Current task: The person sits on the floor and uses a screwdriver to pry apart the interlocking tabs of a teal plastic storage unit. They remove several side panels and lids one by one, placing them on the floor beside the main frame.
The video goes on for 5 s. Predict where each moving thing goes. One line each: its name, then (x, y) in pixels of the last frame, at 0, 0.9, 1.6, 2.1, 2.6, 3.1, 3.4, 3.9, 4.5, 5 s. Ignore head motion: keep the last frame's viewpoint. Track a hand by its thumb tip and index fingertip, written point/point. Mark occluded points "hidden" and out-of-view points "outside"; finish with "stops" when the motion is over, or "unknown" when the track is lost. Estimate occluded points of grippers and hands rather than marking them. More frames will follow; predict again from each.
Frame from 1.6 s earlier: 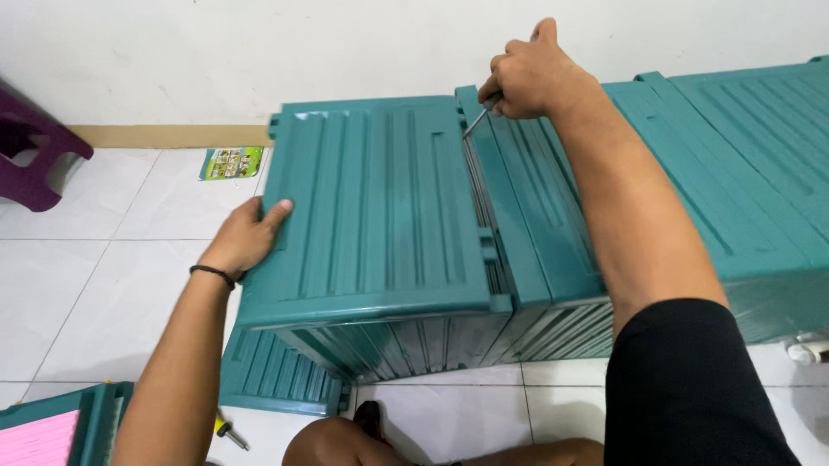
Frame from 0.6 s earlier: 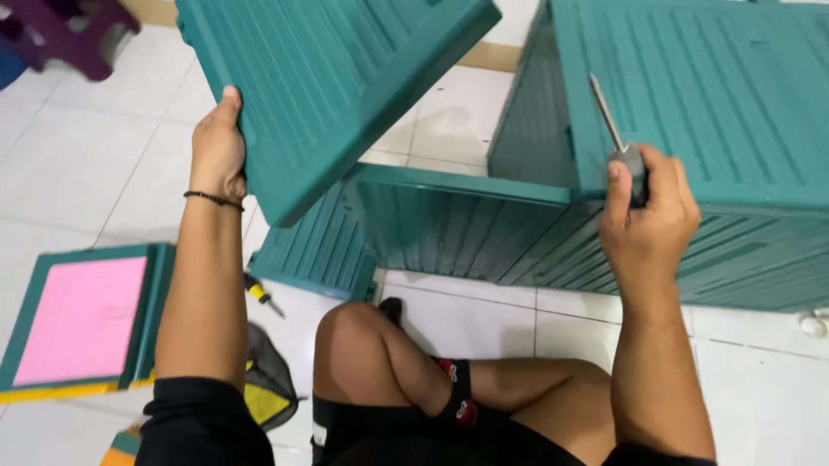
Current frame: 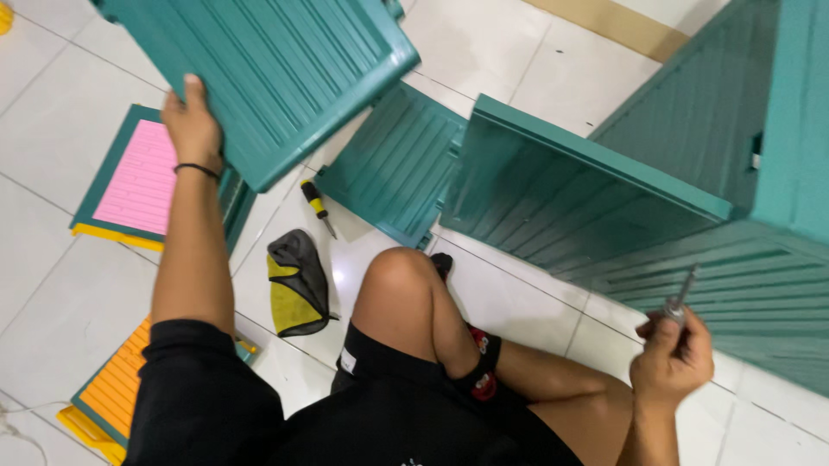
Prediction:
teal ribbed panel with tabs: (272, 58) (374, 136) (389, 146) (389, 146) (385, 138) (359, 122) (340, 123) (354, 122) (429, 149) (429, 149)
teal ribbed back panel: (570, 201) (570, 201) (570, 201) (570, 201) (570, 201) (570, 201) (570, 201) (570, 201) (570, 201) (582, 169)
gray-handled screwdriver: (676, 306) (582, 297) (559, 302) (569, 310) (583, 296) (623, 308) (627, 291) (618, 282) (643, 266) (654, 252)
yellow and black screwdriver: (317, 207) (317, 207) (286, 175) (250, 225) (278, 232) stops
gray and yellow cloth: (298, 283) (298, 283) (298, 283) (286, 305) (337, 320) stops
teal ribbed panel with tabs: (395, 164) hidden hidden hidden hidden (416, 150) (403, 148) (408, 149) (429, 157) (462, 169)
left hand: (192, 75)/(202, 77) (323, 106)/(321, 100) (310, 187)/(284, 155) (263, 246)/(240, 217) (391, 224)/(391, 189) (403, 211)/(405, 172) (383, 205)/(385, 165) (383, 193)/(392, 159) (655, 133)/(675, 86) (665, 171)/(673, 133)
right hand: (672, 318)/(669, 309) (580, 304)/(583, 299) (557, 307)/(557, 301) (566, 319)/(567, 308) (580, 304)/(585, 293) (616, 316)/(624, 307) (617, 301)/(626, 289) (608, 293)/(613, 282) (625, 276)/(656, 254) (637, 263)/(669, 238)

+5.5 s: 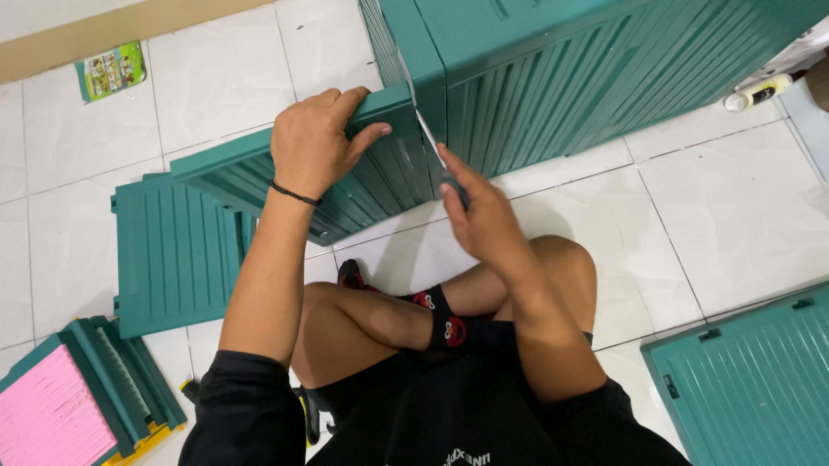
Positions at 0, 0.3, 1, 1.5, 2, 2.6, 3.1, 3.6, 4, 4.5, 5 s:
teal ribbed back panel: (321, 166) (323, 166) (317, 166) (308, 161) (308, 161) (306, 161) (305, 158) (304, 154) stops
gray-handled screwdriver: (446, 172) (462, 161) (426, 153) (450, 140) (428, 181) (423, 193) (430, 186) (443, 173) (416, 177) (432, 173) (421, 195)
left hand: (390, 128)/(364, 95) (388, 130)/(361, 97) (383, 130)/(355, 99) (370, 125)/(344, 92) (369, 128)/(343, 91) (374, 131)/(339, 101) (378, 137)/(327, 113) (374, 139)/(321, 110) stops
right hand: (442, 187)/(440, 143) (462, 181)/(452, 146) (427, 191)/(430, 140) (450, 161)/(428, 118) (427, 200)/(426, 159) (417, 205)/(423, 171) (429, 202)/(427, 162) (443, 189)/(432, 156) (409, 187)/(418, 158) (427, 184)/(421, 161) (415, 203)/(423, 182)

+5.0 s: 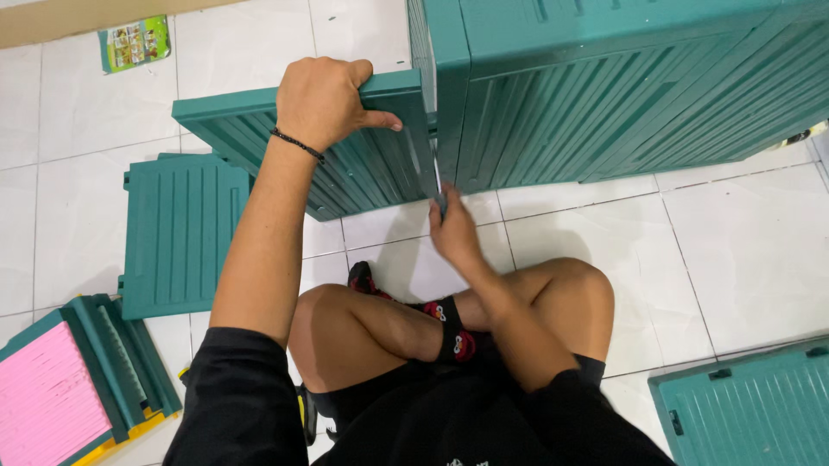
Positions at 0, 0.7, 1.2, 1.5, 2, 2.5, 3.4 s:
teal ribbed back panel: (321, 142) (319, 144) (318, 150) (317, 154) (316, 159) (309, 210) (304, 185)
gray-handled screwdriver: (440, 194) (440, 197) (458, 199) (457, 218) (457, 226) (460, 242) (422, 211)
left hand: (398, 132)/(347, 98) (397, 133)/(348, 99) (393, 144)/(348, 106) (391, 150)/(346, 112) (389, 153)/(350, 122) (378, 219)/(359, 202) (312, 224)/(226, 208)
right hand: (433, 202)/(443, 180) (433, 208)/(443, 194) (461, 209)/(462, 200) (455, 228)/(457, 215) (453, 236)/(457, 223) (455, 254)/(463, 240) (402, 214)/(403, 205)

